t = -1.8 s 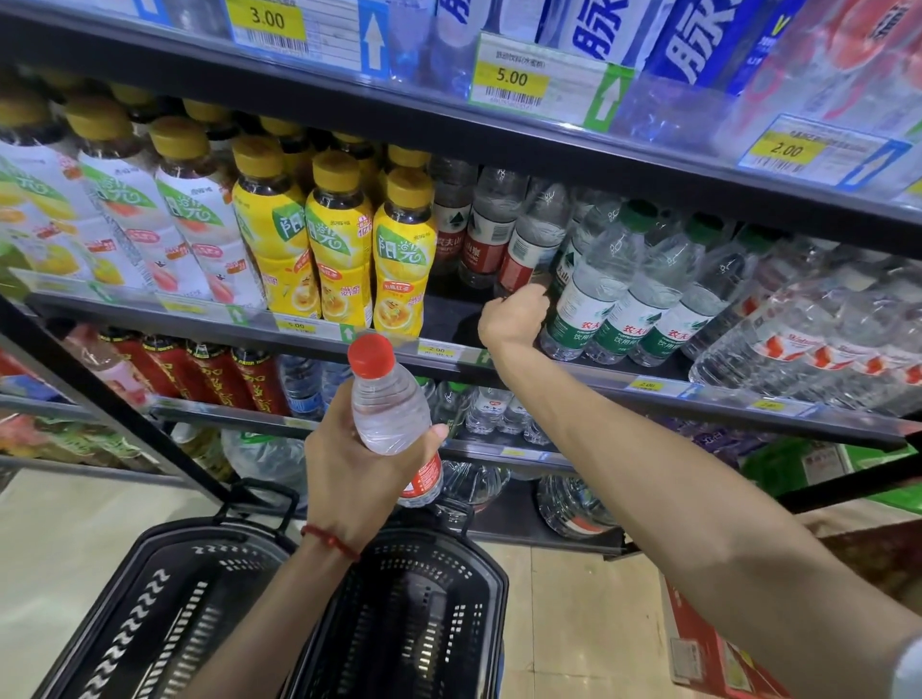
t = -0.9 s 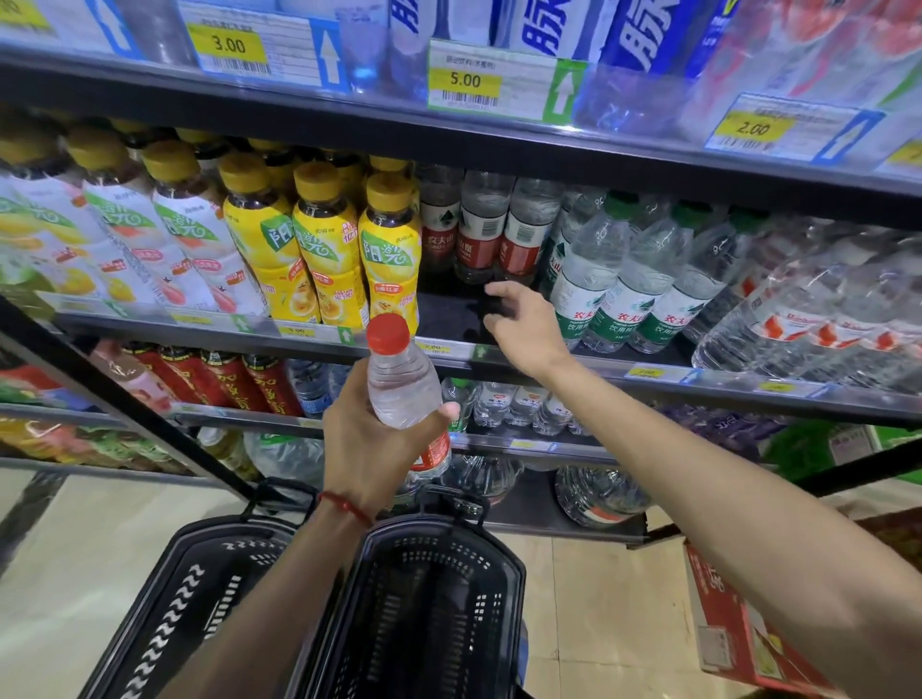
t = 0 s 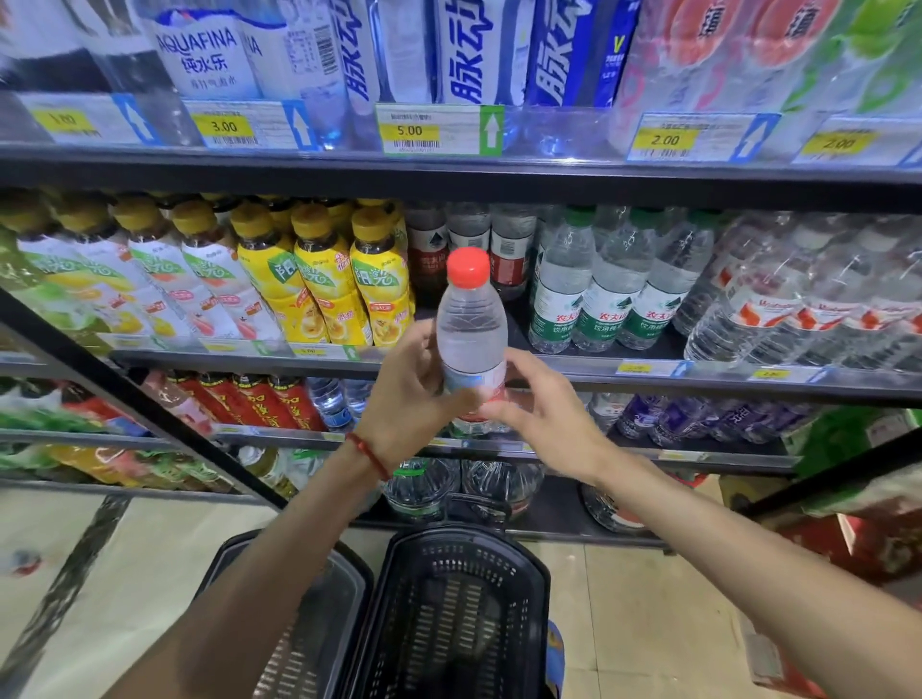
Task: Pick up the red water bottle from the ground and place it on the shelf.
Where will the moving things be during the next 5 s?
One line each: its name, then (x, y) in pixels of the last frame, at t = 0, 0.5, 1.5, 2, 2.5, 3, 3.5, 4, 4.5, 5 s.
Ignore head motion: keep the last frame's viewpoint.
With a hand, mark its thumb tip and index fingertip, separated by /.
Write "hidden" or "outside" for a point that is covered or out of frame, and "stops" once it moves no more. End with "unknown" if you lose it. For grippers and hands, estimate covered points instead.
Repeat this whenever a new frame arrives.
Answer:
red-capped small water bottle: (473, 339) (475, 296) (434, 274) (434, 267) (434, 265) (437, 264) (433, 263) (427, 264) (434, 274) (434, 274)
left hand: (492, 388)/(456, 336) (486, 344)/(470, 295) (454, 311)/(415, 293) (452, 293)/(419, 281) (450, 294)/(412, 285) (453, 292)/(417, 284) (439, 311)/(417, 292) (431, 307)/(417, 304) (432, 337)/(413, 317) (364, 520)/(339, 466)
right hand: (478, 405)/(479, 351) (490, 355)/(484, 309) (486, 358)/(454, 296) (491, 348)/(462, 294) (490, 348)/(452, 291) (488, 348)/(446, 282) (472, 321)/(453, 283) (469, 322)/(455, 285) (480, 333)/(478, 314) (451, 500)/(473, 472)

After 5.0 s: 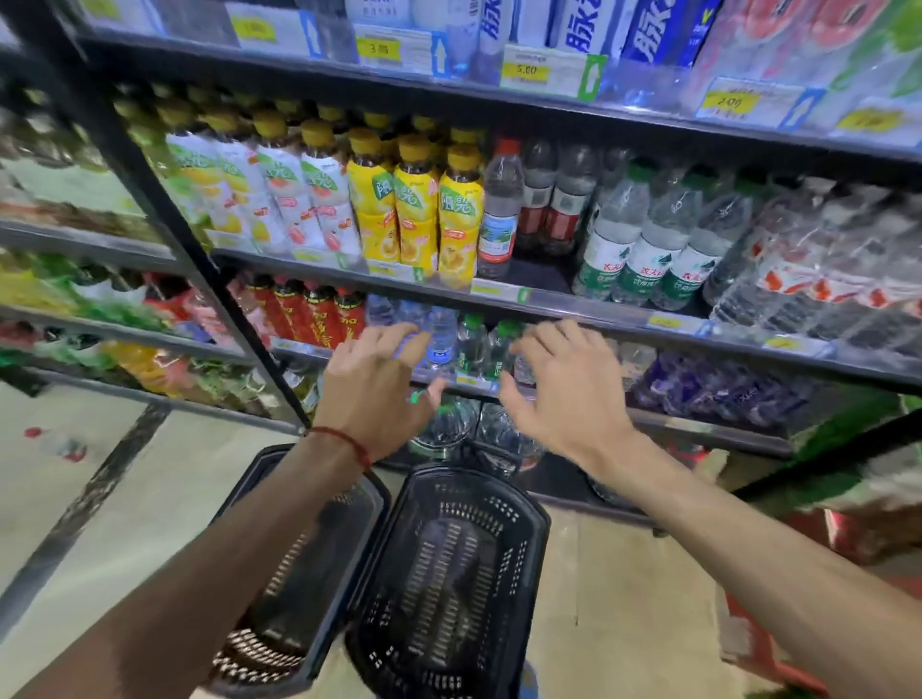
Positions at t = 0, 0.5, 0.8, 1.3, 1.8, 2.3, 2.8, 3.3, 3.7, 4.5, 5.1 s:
red-capped small water bottle: (58, 442) (58, 442) (58, 442) (58, 442) (58, 442) (58, 442) (58, 442) (58, 442) (58, 442) (56, 443) (1, 492)
left hand: (437, 383)/(419, 343) (273, 612)/(233, 561) outside outside outside outside outside outside (36, 494)/(30, 489) (13, 493)/(3, 490) outside
right hand: (510, 375)/(527, 362) (363, 563)/(384, 529) (160, 686)/(193, 624) outside outside outside outside (11, 479)/(22, 472) (77, 483)/(87, 476) (41, 459)/(59, 442) outside

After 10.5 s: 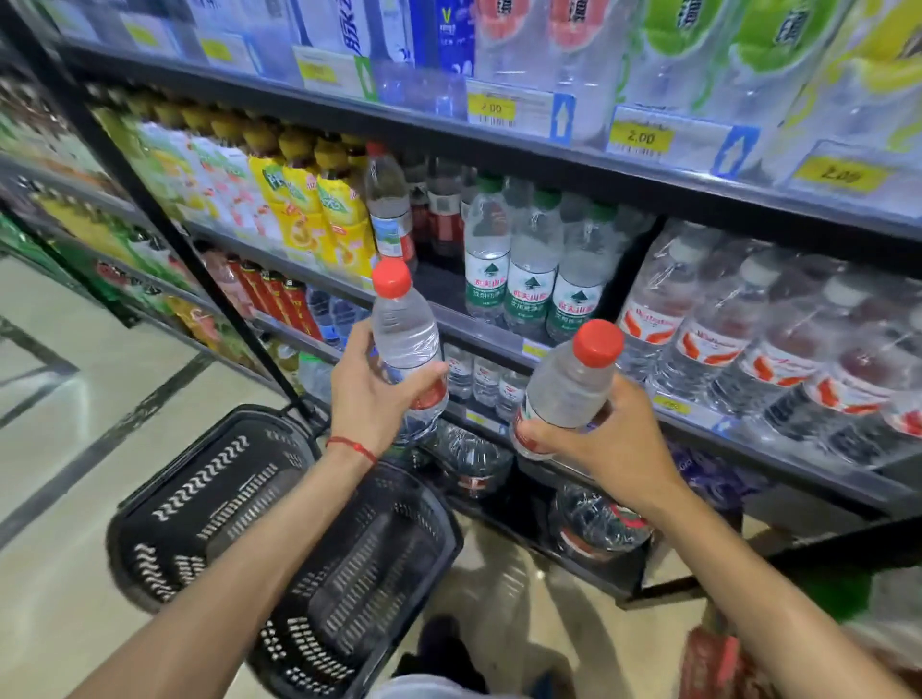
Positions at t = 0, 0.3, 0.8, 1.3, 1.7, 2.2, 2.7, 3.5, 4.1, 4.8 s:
red-capped small water bottle: (408, 343) (408, 291) (415, 229) (435, 220) (436, 216) (429, 214) (438, 216) (430, 216) stops
red-capped small water bottle: (566, 392) (515, 360) (484, 322) (481, 321) (481, 321) (479, 328) (478, 338) (450, 350) (418, 254) (426, 276)
left hand: (441, 368)/(403, 326) (434, 314)/(404, 272) (434, 253)/(405, 224) (452, 244)/(416, 220) (449, 242)/(416, 240) (444, 238)/(403, 216) (456, 255)/(420, 239) (387, 317)/(372, 292) (353, 288)/(355, 268) (360, 301)/(368, 280)
right hand: (523, 431)/(545, 377) (474, 396)/(500, 347) (444, 345)/(478, 311) (441, 345)/(476, 312) (442, 342)/(478, 311) (438, 349)/(474, 321) (438, 363)/(470, 332) (420, 394)/(441, 329) (390, 277)/(419, 233) (407, 292)/(431, 252)

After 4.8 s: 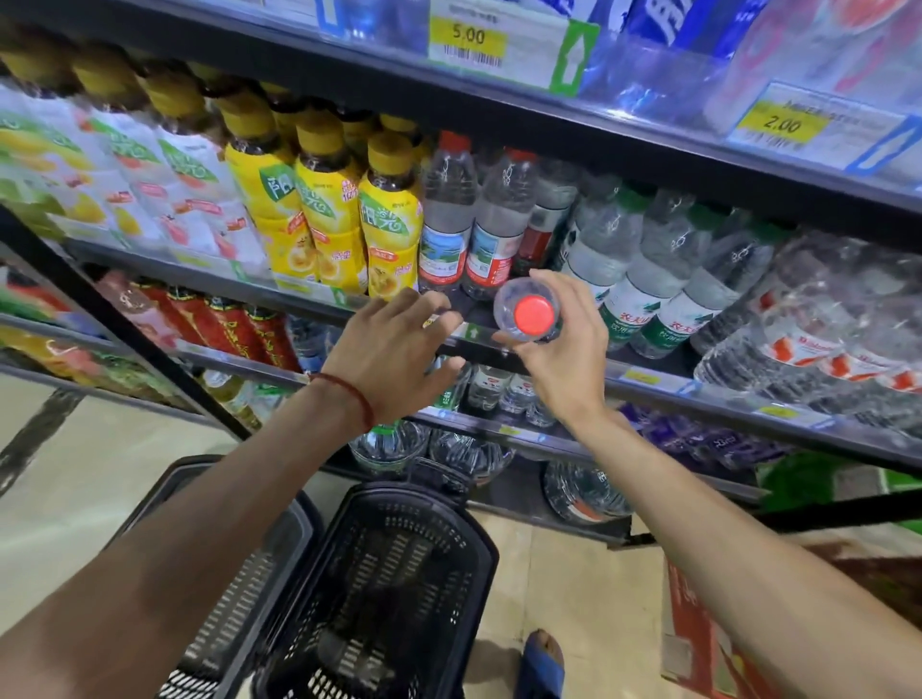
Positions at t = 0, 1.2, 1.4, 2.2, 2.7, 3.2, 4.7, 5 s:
red-capped small water bottle: (527, 311) (531, 266) (529, 267) (544, 246) (546, 240) (551, 238) (760, 331) hidden
left hand: (455, 358)/(441, 321) (452, 349)/(445, 313) (457, 347)/(451, 310) (457, 349)/(455, 308) (460, 353)/(459, 307) (462, 363)/(462, 320) outside/(921, 543) outside
right hand: (500, 332)/(533, 281) (502, 300)/(550, 267) (499, 299)/(542, 263) (525, 269)/(551, 288) (528, 264)/(536, 291) (528, 290)/(533, 278) outside outside

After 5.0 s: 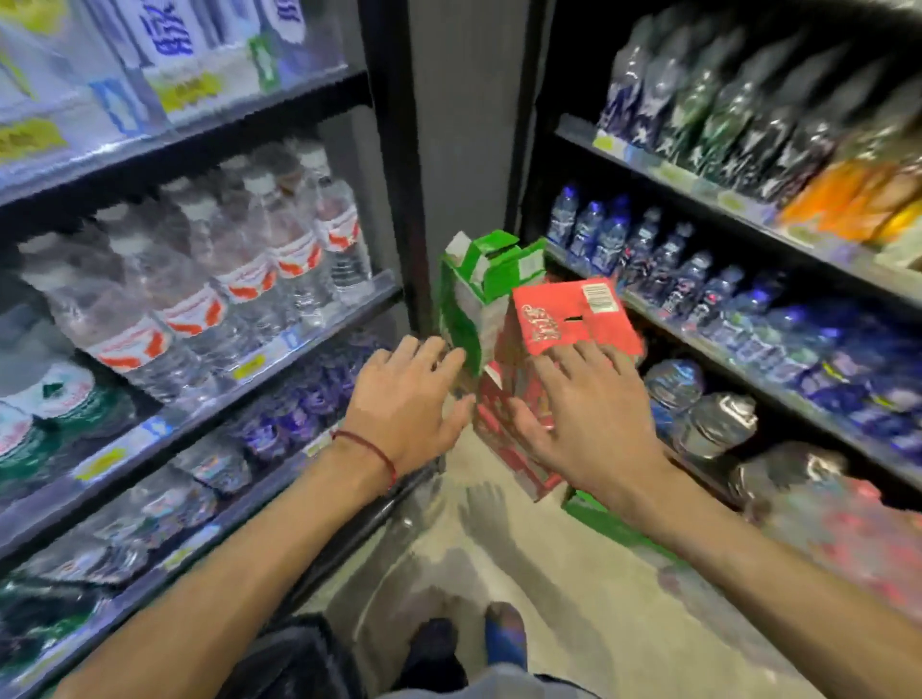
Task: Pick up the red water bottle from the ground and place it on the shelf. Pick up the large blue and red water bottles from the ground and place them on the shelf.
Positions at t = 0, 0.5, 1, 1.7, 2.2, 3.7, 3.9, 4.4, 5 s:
left hand: (468, 401)/(449, 367) (696, 547)/(682, 497) outside outside outside outside outside outside outside
right hand: (519, 401)/(545, 387) (763, 631)/(802, 634) outside outside outside outside outside outside outside

